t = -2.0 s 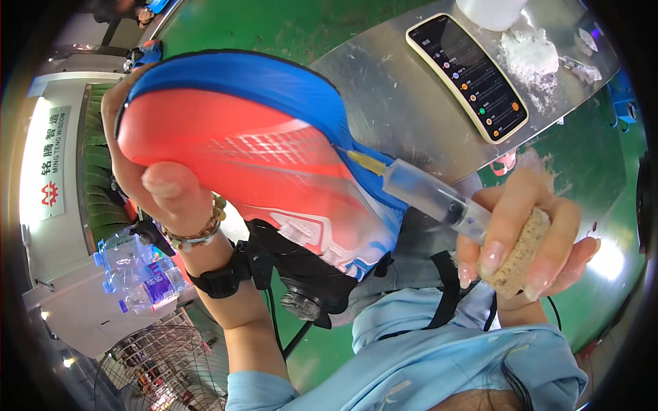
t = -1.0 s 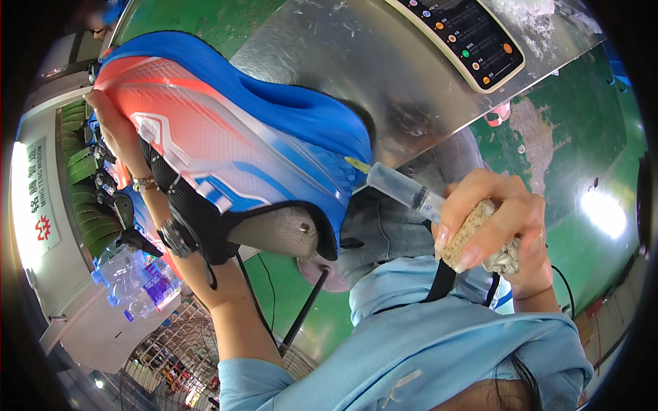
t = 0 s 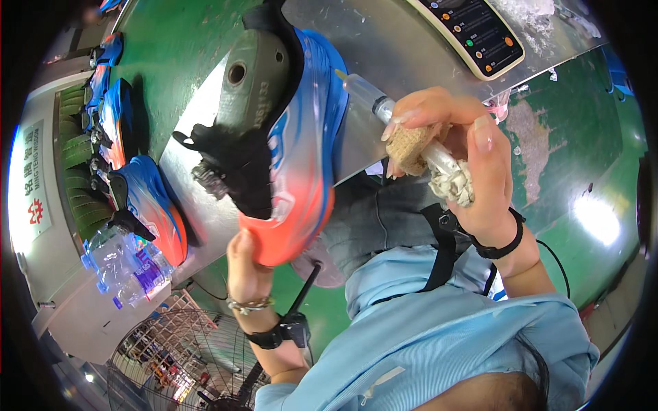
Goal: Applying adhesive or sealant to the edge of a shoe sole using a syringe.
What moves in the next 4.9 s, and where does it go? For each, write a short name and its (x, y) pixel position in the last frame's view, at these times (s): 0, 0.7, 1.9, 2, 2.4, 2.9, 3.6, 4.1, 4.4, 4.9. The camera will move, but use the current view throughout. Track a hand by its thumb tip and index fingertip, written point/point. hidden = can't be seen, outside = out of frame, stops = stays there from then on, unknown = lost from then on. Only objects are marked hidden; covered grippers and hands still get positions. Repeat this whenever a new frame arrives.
glue syringe with sponge grip: (393, 118) (419, 186) (555, 174) (548, 174) (521, 184) (597, 90) (573, 61) (528, 209) (534, 190) (519, 198)
coral and blue sneaker: (280, 144) (299, 146) (344, 60) (337, 49) (329, 31) (316, 41) (323, 42) (322, 39) (323, 38) (317, 37)
left hand: (237, 232)/(255, 215) (301, 239)/(326, 197) (414, 62)/(445, 32) (410, 47)/(440, 26) (411, 15)/(434, 28) (383, 24)/(417, 29) (388, 26)/(416, 31) (401, 25)/(427, 32) (402, 21)/(436, 33) (397, 14)/(433, 27)
right hand: (489, 128)/(407, 121) (537, 182)/(459, 192) (589, 351)/(563, 251) (580, 349)/(552, 256) (552, 320)/(516, 259) (546, 229)/(598, 115) (554, 65)/(589, 40) (555, 361)/(537, 315) (565, 348)/(543, 289) (563, 323)/(521, 282)

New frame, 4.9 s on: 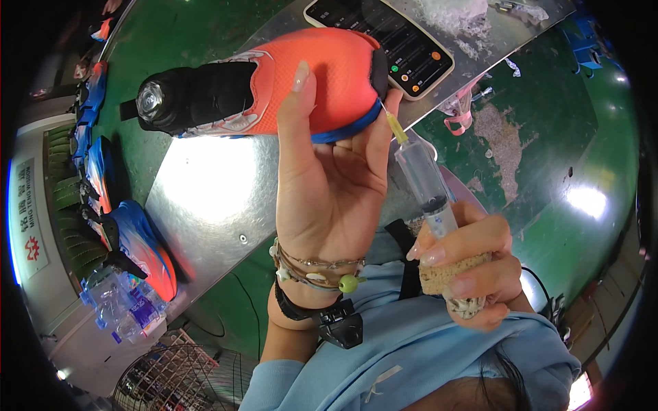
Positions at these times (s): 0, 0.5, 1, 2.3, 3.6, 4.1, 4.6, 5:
glue syringe with sponge grip: (437, 211) (546, 150) (516, 46) (518, 42) (506, 33) (512, 30) (510, 56) (513, 79)
coral and blue sneaker: (262, 89) (117, 127) (121, 136) stops
coral and blue sneaker: hidden hidden outside outside outside outside outside (227, 236)
left hand: (298, 76)/(344, 70) (129, 136)/(140, 127) (229, 226)/(214, 205) (114, 176)/(106, 199) (133, 131)/(133, 128) outside outside (223, 299)/(228, 280)
right hand: (512, 322)/(446, 288) (576, 258)/(577, 185) (542, 77)/(525, 46) (543, 52)/(530, 31) (536, 60)/(521, 34) (532, 68)/(513, 52) (554, 110)/(518, 77) (549, 94)/(514, 61)

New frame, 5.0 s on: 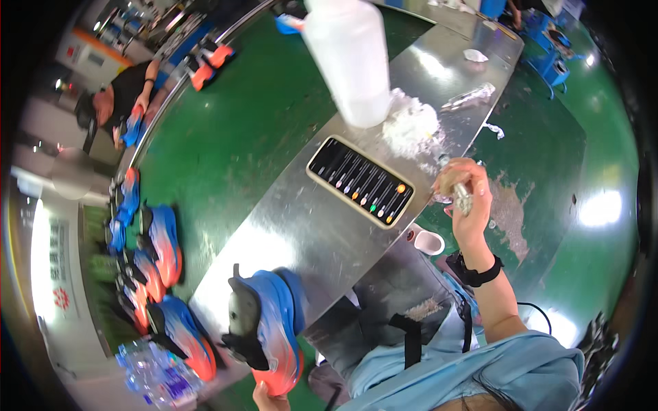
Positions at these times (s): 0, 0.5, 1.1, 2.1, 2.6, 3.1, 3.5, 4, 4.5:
glue syringe with sponge grip: (454, 185) (367, 320) (334, 363) (308, 312) (328, 313) (316, 294) (309, 300) (320, 320) (374, 325)
coral and blue sneaker: (265, 329) (220, 382) (234, 358) (224, 313) (241, 301) (249, 276) (266, 305) (287, 314) (288, 292)
left hand: (257, 379)/(262, 365) (239, 364)/(180, 327) (281, 375)/(203, 326) (157, 304)/(131, 281) (151, 264)/(140, 252) (189, 272)/(180, 270) (251, 360)/(247, 349) (311, 365)/(314, 341) (319, 317)/(332, 265)
right hand: (483, 184)/(455, 168) (471, 343)/(414, 338) (432, 402)/outside (375, 288)/(333, 333) (378, 307)/(347, 333) (351, 292)/(323, 307) (339, 293)/(311, 307) (362, 305)/(325, 327) (427, 357)/(395, 365)

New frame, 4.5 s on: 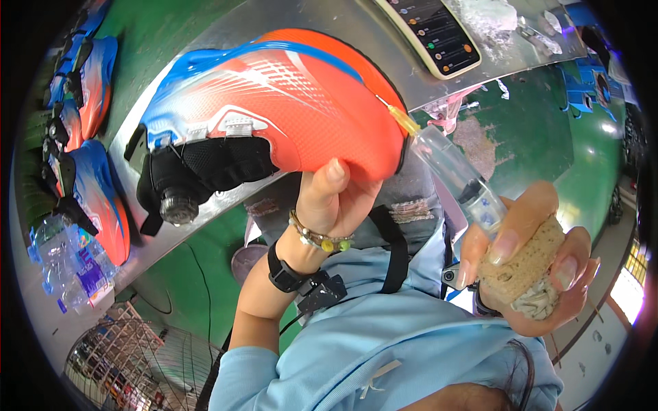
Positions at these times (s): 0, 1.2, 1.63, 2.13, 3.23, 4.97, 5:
glue syringe with sponge grip: (478, 201) (438, 187) (584, 144) (536, 68) (511, 33) (501, 14) (501, 15)
coral and blue sneaker: (267, 113) (260, 43) (114, 38) (95, 70) stops
left hand: (324, 165)/(347, 97) (321, 21)/(352, 29) (104, 46)/(122, 39) unknown
right hand: (578, 279)/(552, 289) (478, 338)/(413, 283) (601, 254)/(584, 173) (557, 71)/(537, 44) (540, 36)/(515, 12) (521, 24)/(497, 8) (520, 25)/(496, 9)

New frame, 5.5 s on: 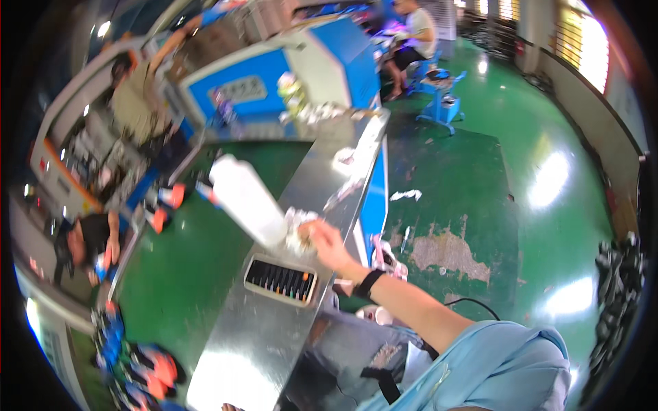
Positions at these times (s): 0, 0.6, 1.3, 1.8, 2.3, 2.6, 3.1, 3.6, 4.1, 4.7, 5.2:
glue syringe with sponge grip: (306, 232) (322, 234) (338, 220) (320, 216) (316, 221) (314, 224) (314, 231) (321, 250) (285, 351) (282, 335) (263, 340)
coral and blue sneaker: (208, 191) (208, 191) hidden hidden (224, 181) (227, 171) (208, 348) (242, 399) (184, 400) (185, 363) (191, 345)
left hand: (239, 408)/(228, 405) (236, 409)/(228, 402) (229, 406)/(221, 399) (188, 252)/(196, 256) (212, 186)/(226, 194) (219, 170)/(231, 180) (179, 366)/(190, 362) outside (220, 381)/(185, 356) (219, 389)/(181, 334) (170, 355)/(141, 327)
right hand: (313, 227)/(304, 231) (332, 220)/(314, 224) (353, 207)/(331, 201) (344, 217)/(325, 220) (336, 229)/(318, 233) (327, 237)/(311, 233) (321, 234)/(312, 232) (325, 247)/(318, 246) (325, 317)/(320, 364) (299, 337)/(312, 345) (289, 303)/(297, 350)

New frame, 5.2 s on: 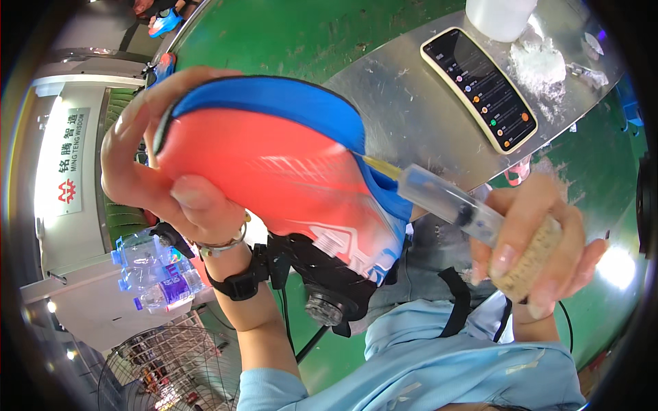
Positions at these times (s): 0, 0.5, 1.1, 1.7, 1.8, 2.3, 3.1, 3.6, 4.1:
glue syringe with sponge grip: (469, 216) (438, 221) (434, 202) (406, 203) (408, 212) (428, 260) (507, 260) (492, 254) (486, 262)
coral and blue sneaker: (288, 185) (284, 180) (293, 173) (326, 212) (339, 221) (344, 218) (369, 178) (357, 149) (361, 150)
left hand: (184, 191)/(135, 84) (150, 121)/(143, 88) (216, 137)/(203, 123) (308, 290)/(308, 264) (337, 300)/(339, 269) (366, 297)/(380, 262) (411, 187)/(435, 152) (410, 144)/(432, 136) (415, 145)/(429, 139)
right hand: (618, 251)/(536, 313) (563, 213)/(473, 272) (520, 214)/(441, 245) (475, 201)/(405, 221) (482, 207)/(411, 231) (519, 256)/(441, 298) (570, 367)/(483, 360) (534, 368)/(464, 337) (513, 363)/(462, 331)

